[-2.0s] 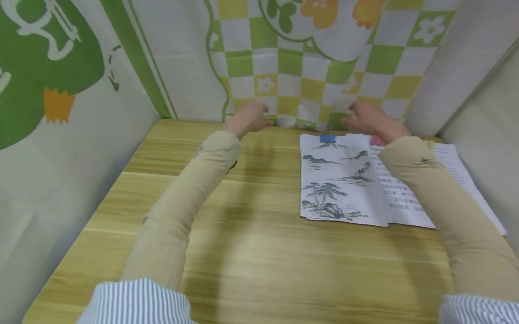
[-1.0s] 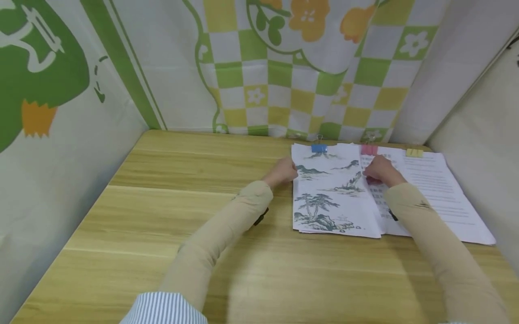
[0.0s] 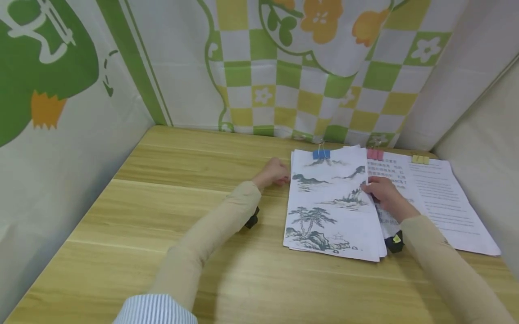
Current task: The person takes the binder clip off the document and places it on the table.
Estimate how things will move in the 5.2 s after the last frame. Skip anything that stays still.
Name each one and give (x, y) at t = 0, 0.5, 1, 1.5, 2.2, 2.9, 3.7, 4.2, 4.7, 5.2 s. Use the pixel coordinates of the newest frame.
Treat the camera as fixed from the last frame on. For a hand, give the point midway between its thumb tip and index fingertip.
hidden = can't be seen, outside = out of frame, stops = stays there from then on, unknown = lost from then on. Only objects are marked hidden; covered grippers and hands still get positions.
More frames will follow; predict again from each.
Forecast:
landscape drawing paper stack: (332, 202) (313, 223) (301, 233) (300, 235) (294, 238) (291, 240) (246, 227) (208, 223) (194, 224) (193, 224)
blue binder clip: (321, 155) (301, 169) (291, 177) (292, 178) (288, 180) (289, 176) (297, 172) stops
left hand: (280, 176) (265, 179) (258, 179) (257, 177) (253, 178) (251, 181) (209, 172) (177, 172) (164, 172) (165, 171)

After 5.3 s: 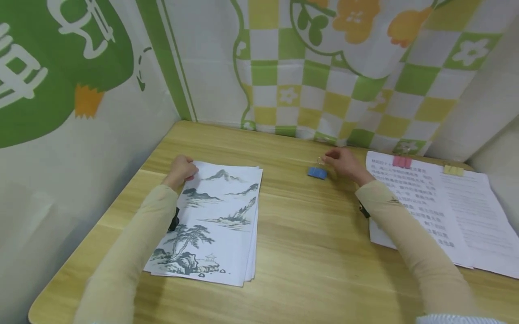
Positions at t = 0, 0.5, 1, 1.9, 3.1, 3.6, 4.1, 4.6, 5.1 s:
large-print Chinese text paper stack: (413, 204) (413, 204) (413, 204) (413, 204) hidden hidden (397, 228) (363, 243) (333, 247)
pink binder clip: (401, 162) (401, 162) (401, 162) (401, 162) hidden hidden (388, 171) (356, 183) (325, 186)
left hand: (188, 166) (189, 166) (190, 167) (191, 167) (190, 166) (193, 162) (225, 160) (263, 177) (278, 191)
right hand: (317, 156) (389, 167) (437, 190) (432, 194) unknown

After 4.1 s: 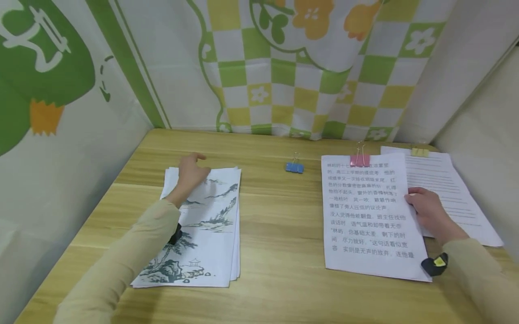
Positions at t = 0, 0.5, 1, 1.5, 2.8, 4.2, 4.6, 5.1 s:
large-print Chinese text paper stack: (371, 213) (341, 231) (312, 238) (301, 240) (299, 244) (298, 245) stops
pink binder clip: (359, 160) (330, 175) (301, 180) (291, 181) (297, 186) (303, 173) (318, 170) (321, 172)
left hand: (201, 164) (240, 177) (256, 189) (253, 188) (258, 189) stops
right hand: (394, 192) (364, 207) (336, 211) (326, 212) (290, 171) (302, 154) (316, 154) (315, 160)

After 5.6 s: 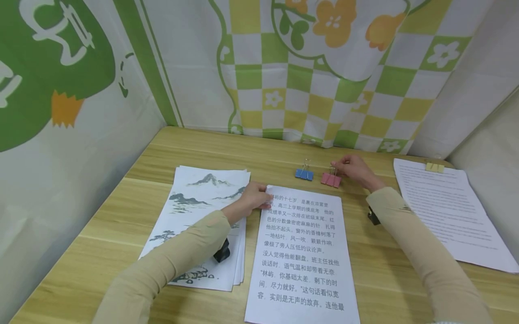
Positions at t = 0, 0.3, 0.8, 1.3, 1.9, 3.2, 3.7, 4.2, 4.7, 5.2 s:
small-print text paper stack: (451, 212) (451, 212) (451, 212) (451, 212) (450, 209) hidden (448, 235) (442, 250) (433, 259) (428, 260)
yellow binder clip: (435, 167) (435, 167) (435, 167) (435, 167) (435, 167) hidden (434, 181) (427, 187) (418, 190) (407, 193)
left hand: (266, 196) (263, 191) (264, 191) (265, 191) (263, 189) (270, 184) (292, 189) (335, 213) (359, 229) (359, 215)
right hand: (325, 167) (325, 166) (381, 170) (462, 209) (467, 216) unknown

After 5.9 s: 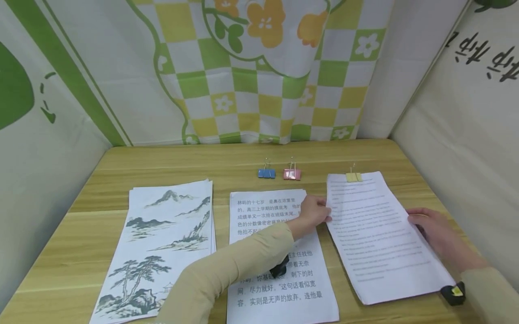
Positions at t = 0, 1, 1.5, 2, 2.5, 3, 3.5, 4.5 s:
small-print text paper stack: (381, 234) (379, 238) (378, 241) (376, 239) (376, 239) (374, 239) (373, 239) (370, 239)
yellow binder clip: (354, 177) (360, 180) (361, 182) (361, 183) (360, 183) (355, 172) (342, 176) (342, 177)
left hand: (322, 205) (321, 207) (321, 209) (320, 210) (319, 210) (319, 211) (320, 214) (311, 207)
right hand: (395, 212) (366, 171) (349, 172) (346, 167) (348, 168) (348, 160) (333, 166) (331, 166)

